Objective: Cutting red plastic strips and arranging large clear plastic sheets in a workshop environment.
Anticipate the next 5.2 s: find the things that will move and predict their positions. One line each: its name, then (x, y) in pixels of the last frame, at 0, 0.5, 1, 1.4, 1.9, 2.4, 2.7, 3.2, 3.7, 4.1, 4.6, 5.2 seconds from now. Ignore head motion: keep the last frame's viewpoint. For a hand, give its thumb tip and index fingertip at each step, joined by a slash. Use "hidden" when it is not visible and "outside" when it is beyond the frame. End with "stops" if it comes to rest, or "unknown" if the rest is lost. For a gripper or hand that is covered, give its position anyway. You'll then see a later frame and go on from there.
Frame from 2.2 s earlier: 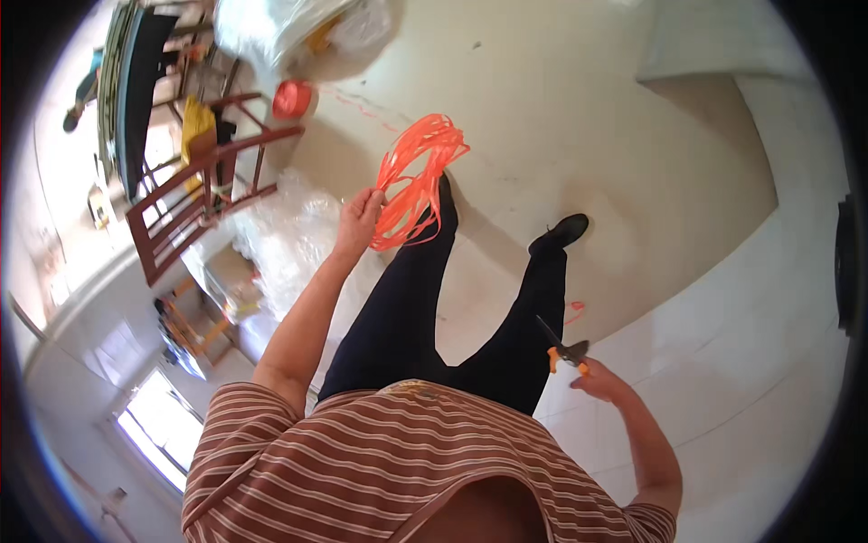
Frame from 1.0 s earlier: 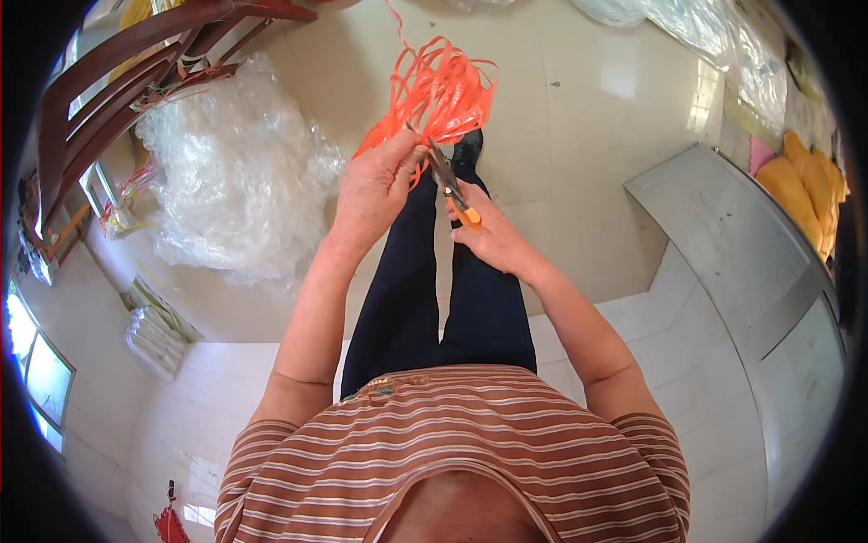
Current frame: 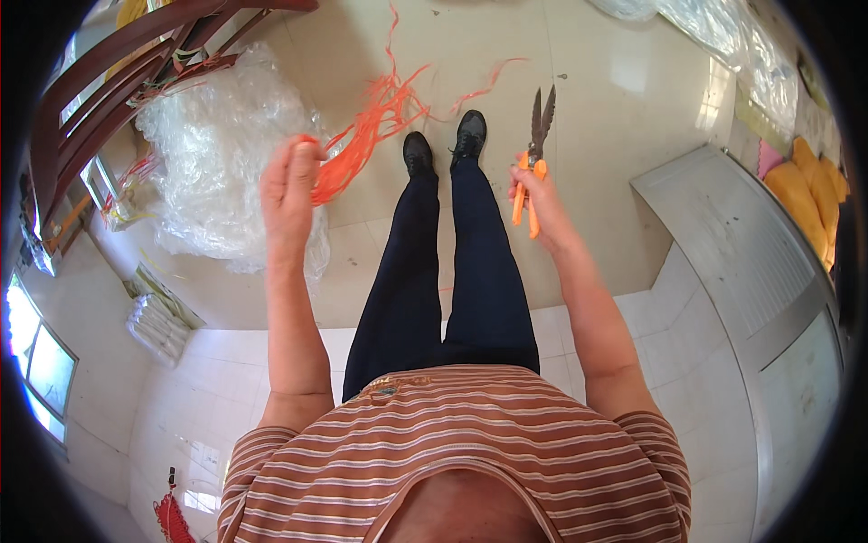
bundle of red plastic strips: (355, 143) (343, 161) (451, 181) (476, 127) (412, 71) (420, 54) (426, 34) (423, 56) (479, 69) (480, 70) (474, 61) (488, 56)
orange-handled shears: (534, 156) (555, 116) (547, 112) (556, 63) (507, 40) (482, 36) (450, 38) (485, 81) (512, 104) (511, 104) (508, 96) (524, 98)
roll of red plastic twine: outside outside outside outside outside outside outside outside outside outside outside (358, 5)
left hand: (305, 148)/(318, 154) (241, 188)/(261, 193) (470, 219)/(477, 245) (449, 130)/(452, 155) (372, 84)/(373, 98) (389, 46)/(391, 64) (407, 25)/(409, 38) outside (390, 41)/(381, 46) (329, 27)/(331, 28) outside (332, 4)/outside
right hand: (516, 170)/(515, 165) (547, 123)/(549, 120) (545, 115)/(540, 123) (548, 60)/(551, 72) (501, 27)/(497, 45) (467, 44)/(461, 45) (430, 61)/(426, 58) (456, 84)/(456, 83) (484, 95)/(487, 103) (485, 100)/(489, 102) (478, 93)/(483, 97) (494, 92)/(500, 97)

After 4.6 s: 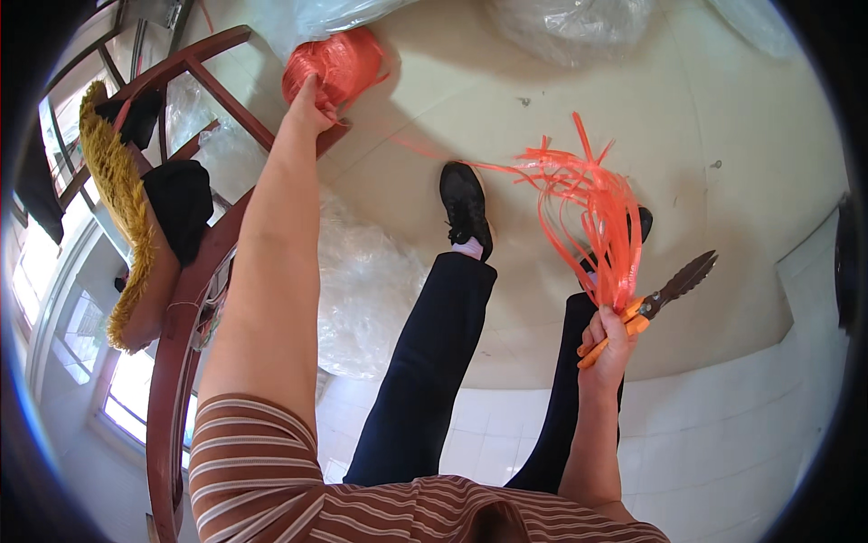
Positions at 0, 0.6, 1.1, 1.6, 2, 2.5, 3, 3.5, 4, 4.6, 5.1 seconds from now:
bundle of red plastic strips: (604, 224) (626, 236) (653, 391) (584, 449) (601, 439) (601, 434) (654, 428) (712, 425) (748, 384) (755, 379) (740, 371)
orange-handled shears: (650, 307) (706, 374) (667, 504) (584, 494) (587, 483) (593, 457) (652, 458) (714, 465) (752, 411) (759, 405) (788, 349)
roll of red plastic twine: (334, 69) (404, 120) (719, 327) (699, 499) (721, 505) (743, 445) (776, 411) (795, 325) (789, 333) (798, 338) (798, 338)
left hand: (313, 73)/(321, 88) (373, 112)/(360, 99) (685, 223)/(735, 223) (722, 476)/(720, 482) (729, 501)/(724, 520) (751, 447)/(747, 453) (784, 406)/(781, 416) (805, 313)/(806, 314) (795, 321)/(799, 317) (746, 391)/(746, 389) (739, 371)/(737, 377)
right hand: (608, 307)/(615, 300) (629, 322)/(638, 317) (625, 433)/(625, 435) (572, 459)/(566, 458) (580, 454)/(575, 454) (588, 445)/(585, 446) (638, 444)/(639, 443) (697, 448)/(698, 450) (734, 402)/(739, 398) (737, 401)/(745, 393) (773, 335)/(781, 333)

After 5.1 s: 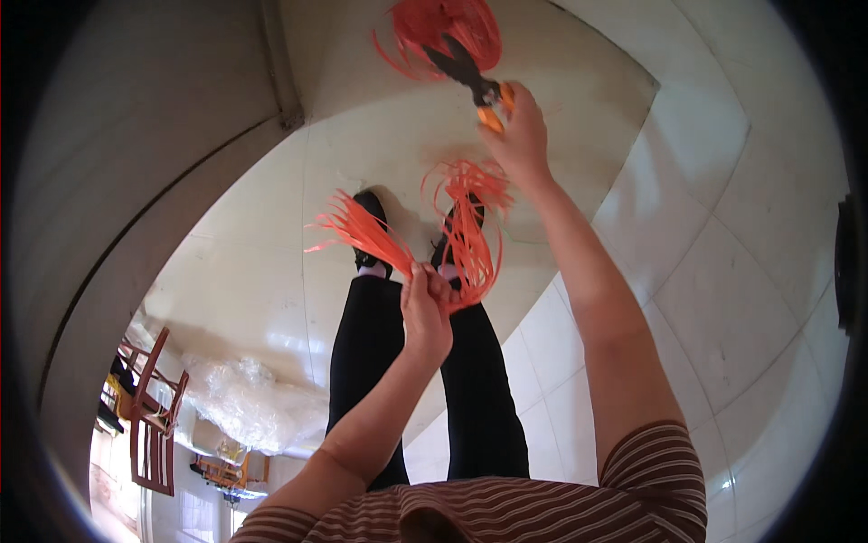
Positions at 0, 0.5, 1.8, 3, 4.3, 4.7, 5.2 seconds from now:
bundle of red plastic strips: (434, 258) (423, 249) (401, 402) (302, 517) (173, 532) outside outside
orange-handled shears: (484, 92) (440, 29) hidden (249, 343) stops
left hand: (417, 263)/(431, 274) (411, 264)/(423, 275) (358, 371)/(386, 383) (294, 514)/(286, 517) (238, 533)/(235, 530) (226, 542)/(215, 533) outside/(233, 541)
right hand: (483, 122)/(507, 91) (458, 62)/(479, 26) (437, 443)/(421, 429) (321, 527)/(323, 522) (166, 534)/(173, 532) outside outside

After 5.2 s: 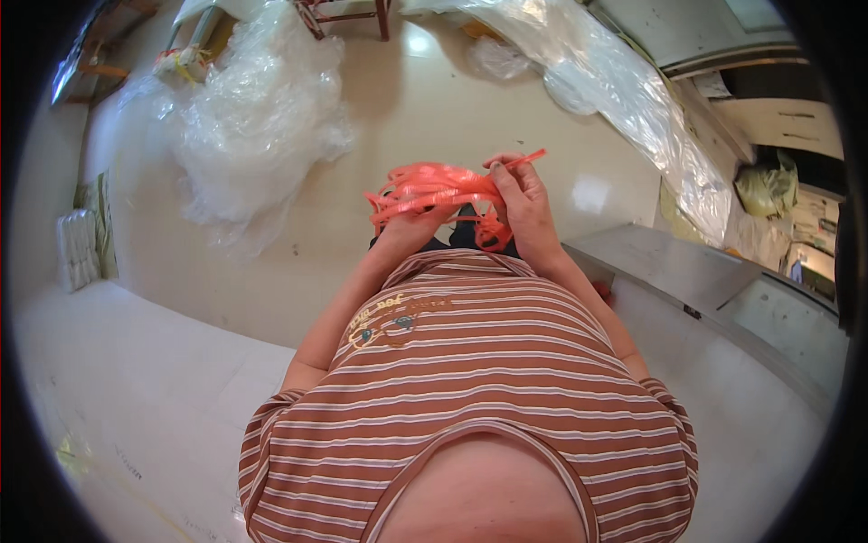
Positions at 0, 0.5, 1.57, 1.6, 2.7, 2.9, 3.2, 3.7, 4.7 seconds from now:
bundle of red plastic strips: (437, 193) (456, 189) (435, 203) (435, 203) (465, 203) (451, 198) (470, 223) (469, 160) (457, 214)
left hand: (456, 199)/(458, 192) (456, 172)/(456, 165) (485, 193)/(494, 170) (485, 195)/(495, 175) (472, 194)/(473, 183) (481, 206)/(484, 194) (478, 203)/(470, 191) (475, 193)/(482, 165) (462, 175)/(468, 167)
right hand: (497, 168)/(487, 166) (471, 194)/(465, 193) (488, 194)/(475, 202) (487, 193)/(475, 202) (493, 197)/(477, 188) (465, 233)/(462, 225) (489, 199)/(475, 204) (488, 207)/(488, 199) (496, 198)/(502, 191)

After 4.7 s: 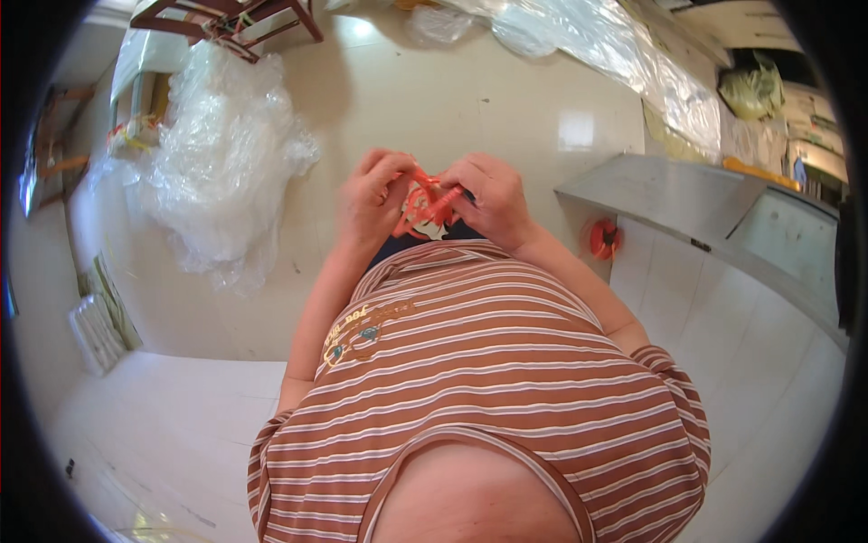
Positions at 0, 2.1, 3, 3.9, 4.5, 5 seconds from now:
bundle of red plastic strips: (427, 204) (428, 60) (316, 65) stops
large clear plastic sheet: hidden hidden (205, 178) (215, 221) (266, 235) (312, 191)
right hand: (451, 188)/(453, 181) (408, 37)/(414, 37) (331, 149)/(338, 148) (194, 208)/(193, 190) (329, 212)/(326, 216) (408, 165)/(401, 165)

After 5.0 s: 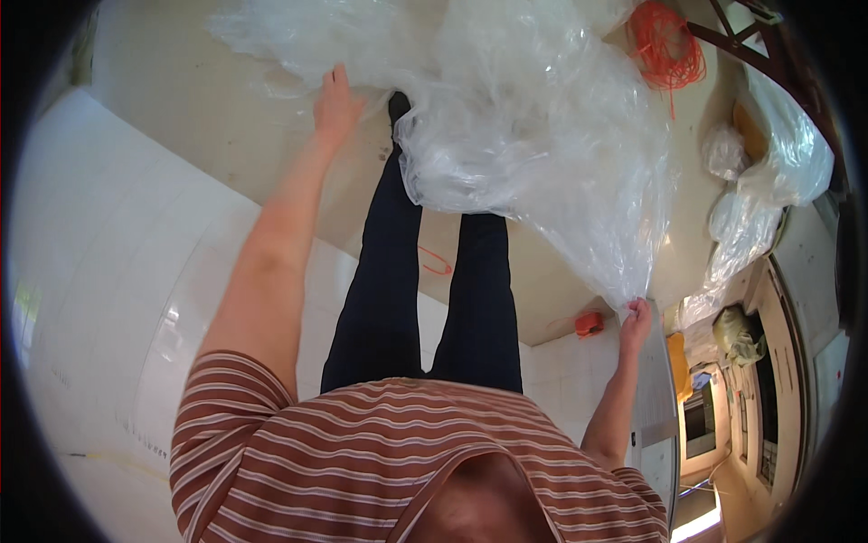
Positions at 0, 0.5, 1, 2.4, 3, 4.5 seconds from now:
large clear plastic sheet: (529, 156) (540, 163) (559, 252) (469, 335) (495, 324) (563, 377)
left hand: (363, 94)/(345, 67) (383, 110)/(382, 100) (145, 259)/(144, 244) (198, 519)/(185, 504) (179, 414)/(173, 406) (219, 382)/(215, 367)
right hand: (633, 317)/(631, 309) (656, 322)/(656, 316) (618, 394)/(619, 391) (567, 281)/(565, 277) (735, 308)/(734, 295) (662, 408)/(661, 409)

